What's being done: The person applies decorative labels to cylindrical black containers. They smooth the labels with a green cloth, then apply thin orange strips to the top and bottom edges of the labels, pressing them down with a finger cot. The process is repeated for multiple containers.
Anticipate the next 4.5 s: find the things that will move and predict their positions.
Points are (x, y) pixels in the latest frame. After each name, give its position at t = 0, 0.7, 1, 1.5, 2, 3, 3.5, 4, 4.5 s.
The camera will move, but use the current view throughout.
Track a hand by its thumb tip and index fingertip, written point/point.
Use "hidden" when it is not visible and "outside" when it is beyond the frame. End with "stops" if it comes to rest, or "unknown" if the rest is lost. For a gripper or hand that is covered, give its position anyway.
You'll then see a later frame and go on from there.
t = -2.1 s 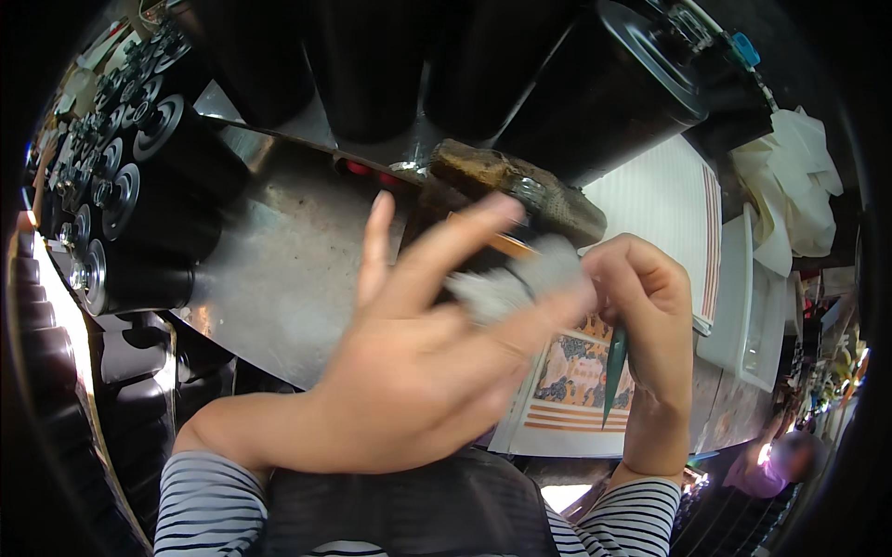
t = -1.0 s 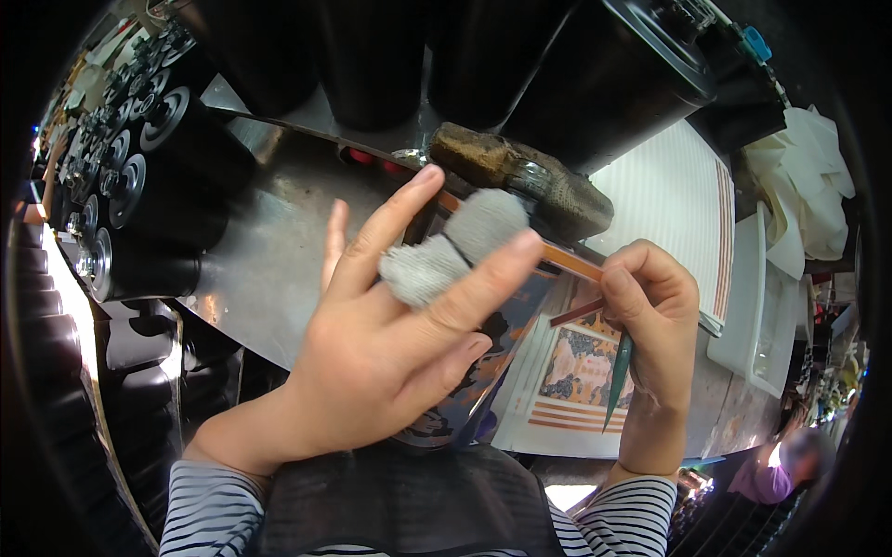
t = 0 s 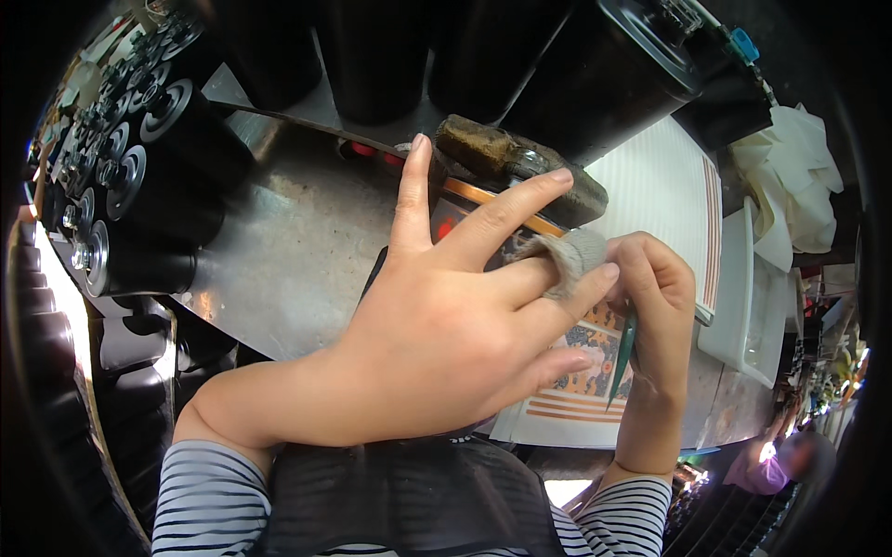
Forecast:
black bottle with decorative label: (467, 258) (467, 258) (458, 316) (471, 312) (471, 312) (471, 306) (469, 307) (455, 305) (462, 340)
thin orange strip: (516, 212) (514, 211) (511, 212) (454, 188) (468, 205) (495, 234) (504, 236) (494, 209) (489, 216)
green squeegee card: (622, 356) (619, 361) (599, 363) (612, 364) (587, 353) hidden hidden hidden hidden
left hand: (549, 354)/(592, 255) (530, 329)/(603, 282) (475, 309)/(442, 192) (505, 319)/(586, 244) (449, 302)/(527, 241) (461, 232)/(483, 189) (496, 230)/(486, 205) (496, 298)/(429, 148) (470, 290)/(559, 264)
right hand: (617, 250)/(597, 263) (619, 251)/(598, 265) (580, 254)/(585, 262) (612, 247)/(597, 263) (568, 248)/(572, 256) (478, 361)/(534, 284) (475, 359)/(532, 282) (462, 366)/(555, 268) (450, 396)/(544, 277)

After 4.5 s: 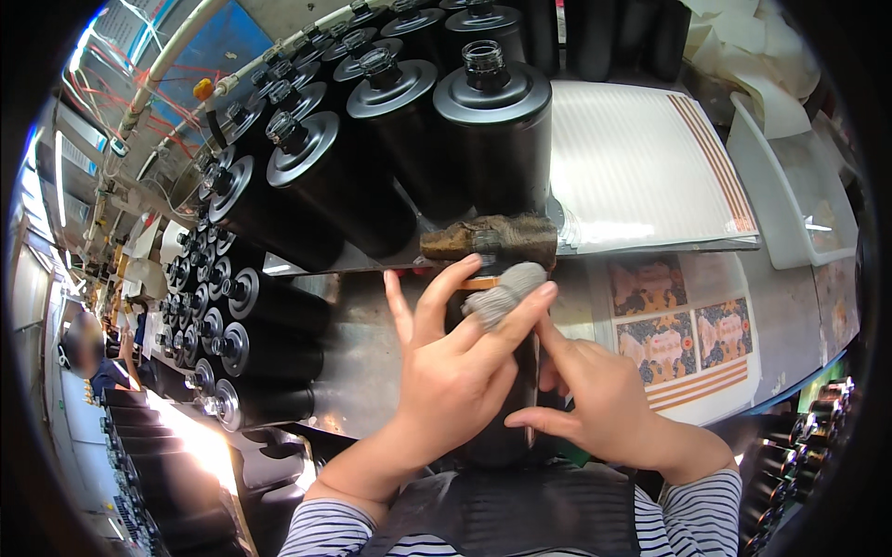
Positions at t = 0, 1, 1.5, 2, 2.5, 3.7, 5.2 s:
black bottle with decorative label: (502, 376) (494, 371) (486, 351) (523, 371) stops
thin orange strip: (481, 283) (455, 284) (475, 253) (493, 249) stops
thin orange strip: (701, 394) (701, 394) (686, 387) (672, 382) (672, 381) (566, 420) (577, 404)
green squeegee card: hidden (572, 299) (660, 450) hidden hidden (561, 491) (563, 488)
left hand: (491, 339)/(542, 291) (473, 341)/(511, 283) (464, 360)/(446, 284) (561, 458)/(591, 437) (611, 455)/(613, 460) (476, 452)/(455, 451) (495, 475)/(510, 456)
right hand: (511, 420)/(542, 305) (574, 297)/(598, 277) (670, 395)/(654, 398) (630, 454)/(632, 447) (636, 454)/(638, 446) (536, 449)/(547, 441) (538, 445)/(557, 435)

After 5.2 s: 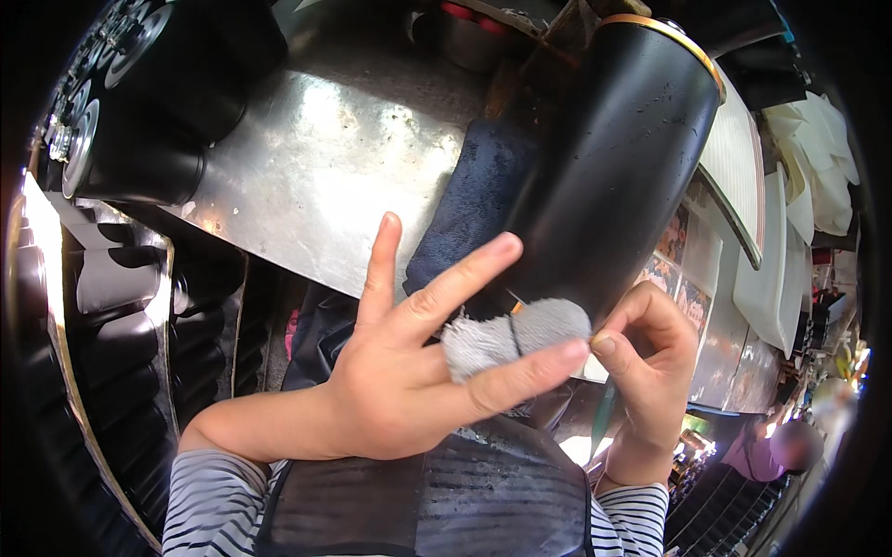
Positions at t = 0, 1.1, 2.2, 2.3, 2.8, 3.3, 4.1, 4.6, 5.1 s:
black bottle with decorative label: (613, 174) (582, 180) (585, 185) (585, 185) (585, 185) (585, 185) (581, 191) stops
thin orange strip: (519, 308) (524, 321) (513, 315) (486, 305) (532, 327) (552, 338) (523, 333) (480, 306) (527, 335)
green squeegee card: (604, 415) (602, 420) (608, 414) (612, 405) (605, 411) (610, 414) (611, 411) (631, 414) (604, 410)
left hand: (493, 370)/(556, 345) (478, 296)/(503, 189) (483, 366)/(534, 349) (515, 363)/(567, 354) (459, 343)/(491, 290) (532, 310)/(570, 244) (520, 303)/(531, 197) (505, 369)/(563, 358) (475, 338)/(506, 279)
right hand: (583, 339)/(606, 333) (578, 341)/(583, 335) (589, 335)/(584, 330) (594, 330)/(586, 325) (581, 334)/(585, 332) (587, 331)/(590, 332) (578, 340)/(589, 334) (610, 333)/(592, 332) (574, 342)/(586, 340)

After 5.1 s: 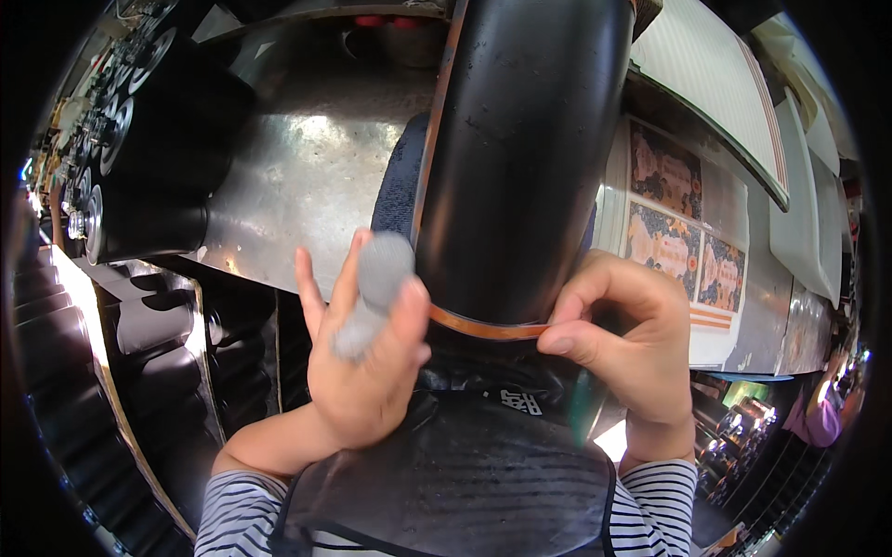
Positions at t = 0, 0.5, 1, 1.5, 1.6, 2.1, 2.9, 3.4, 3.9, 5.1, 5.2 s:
black bottle with decorative label: (519, 160) (517, 159) (512, 157) (486, 132) (480, 131) (476, 135) (483, 140) (480, 142) (482, 139) (485, 148) (492, 151)
thin orange strip: (485, 330) (476, 329) (452, 322) (496, 328) (498, 331) (492, 334) (500, 332) (503, 337) (496, 336) (460, 316) (522, 312)
green squeegee card: (584, 408) (589, 413) (600, 423) hidden hidden hidden hidden (602, 395) (605, 395) (573, 355) (526, 369)
left hand: (444, 337)/(444, 275) (466, 294)/(416, 185) (453, 355)/(499, 337) (487, 322)/(460, 141) (504, 324)/(456, 133) (488, 325)/(465, 138) (479, 343)/(450, 141) (517, 343)/(474, 136) (498, 340)/(460, 131) (466, 284)/(429, 114) (470, 274)/(473, 98)
right hand: (538, 333)/(559, 328) (540, 334)/(554, 325) (566, 323)/(563, 315) (562, 348)/(591, 341) (566, 345)/(595, 337) (563, 337)/(591, 323) (561, 333)/(583, 322) (560, 334)/(581, 322) (561, 336)/(582, 324) (581, 342)/(599, 314) (550, 353)/(575, 322)

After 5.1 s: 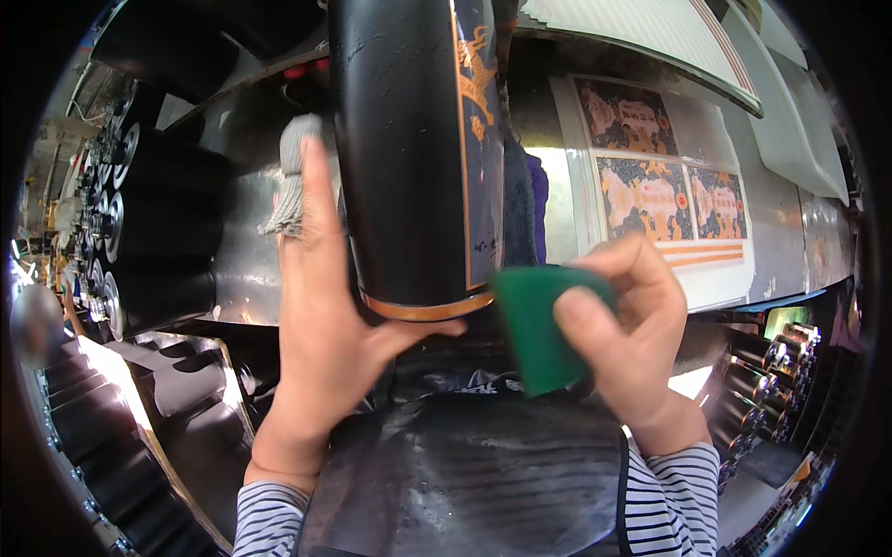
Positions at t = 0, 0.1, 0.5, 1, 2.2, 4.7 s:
black bottle with decorative label: (418, 153) (420, 154) (423, 157) (422, 149) (410, 126) hidden
thin orange strip: (425, 312) (476, 294) (426, 314) (440, 317) (411, 313) hidden
green squeegee card: (544, 324) (495, 347) (506, 351) (522, 336) (666, 278) (740, 221)
left hand: (432, 282)/(341, 144) (434, 272)/(354, 121) (457, 283)/(324, 120) (465, 289)/(352, 98) (452, 361)/(318, 134) (417, 314)/(393, 292)
right hand: (546, 309)/(562, 277) (514, 327)/(535, 290) (529, 326)/(548, 289) (541, 313)/(555, 283) (673, 278)/(716, 242) (735, 109)/(715, 122)

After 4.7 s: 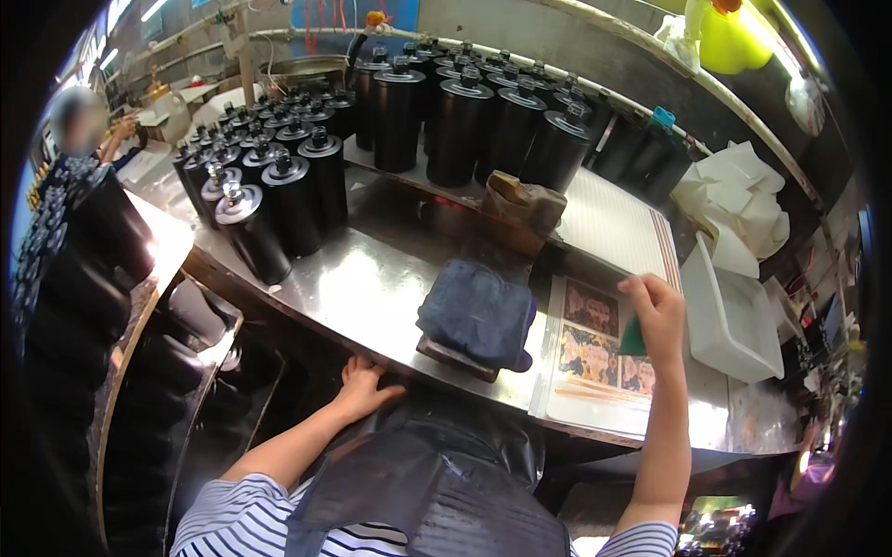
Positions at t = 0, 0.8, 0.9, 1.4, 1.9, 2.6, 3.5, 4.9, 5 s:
green squeegee card: (634, 338) (595, 153) (615, 152) (585, 228) (595, 372) (622, 335) (572, 254) (544, 376) (543, 372)
plain black bottle: (560, 150) (554, 150) (562, 151) (504, 267) (497, 254) (498, 260) (511, 219) (504, 261) (502, 260)
dark and gold decorative label: (591, 308) (591, 308) (591, 308) (591, 308) (591, 308) (585, 320) (512, 262) (503, 273) (499, 272)
left hand: (401, 392)/(388, 371) (328, 306)/(326, 303) (291, 311)/(290, 310) (390, 281)/(405, 261) (509, 231)/(492, 227) (504, 243)/(467, 234) (504, 227)/(488, 233) (477, 300)/(475, 236) (472, 293)/(472, 230)
right hand: (634, 280)/(626, 290) (573, 114)/(590, 127) (579, 105)/(595, 118) (532, 172)/(535, 181) (574, 337)/(573, 332) (621, 315)/(632, 299) (538, 219)/(546, 232) (518, 338)/(522, 340) (521, 332)/(525, 332)

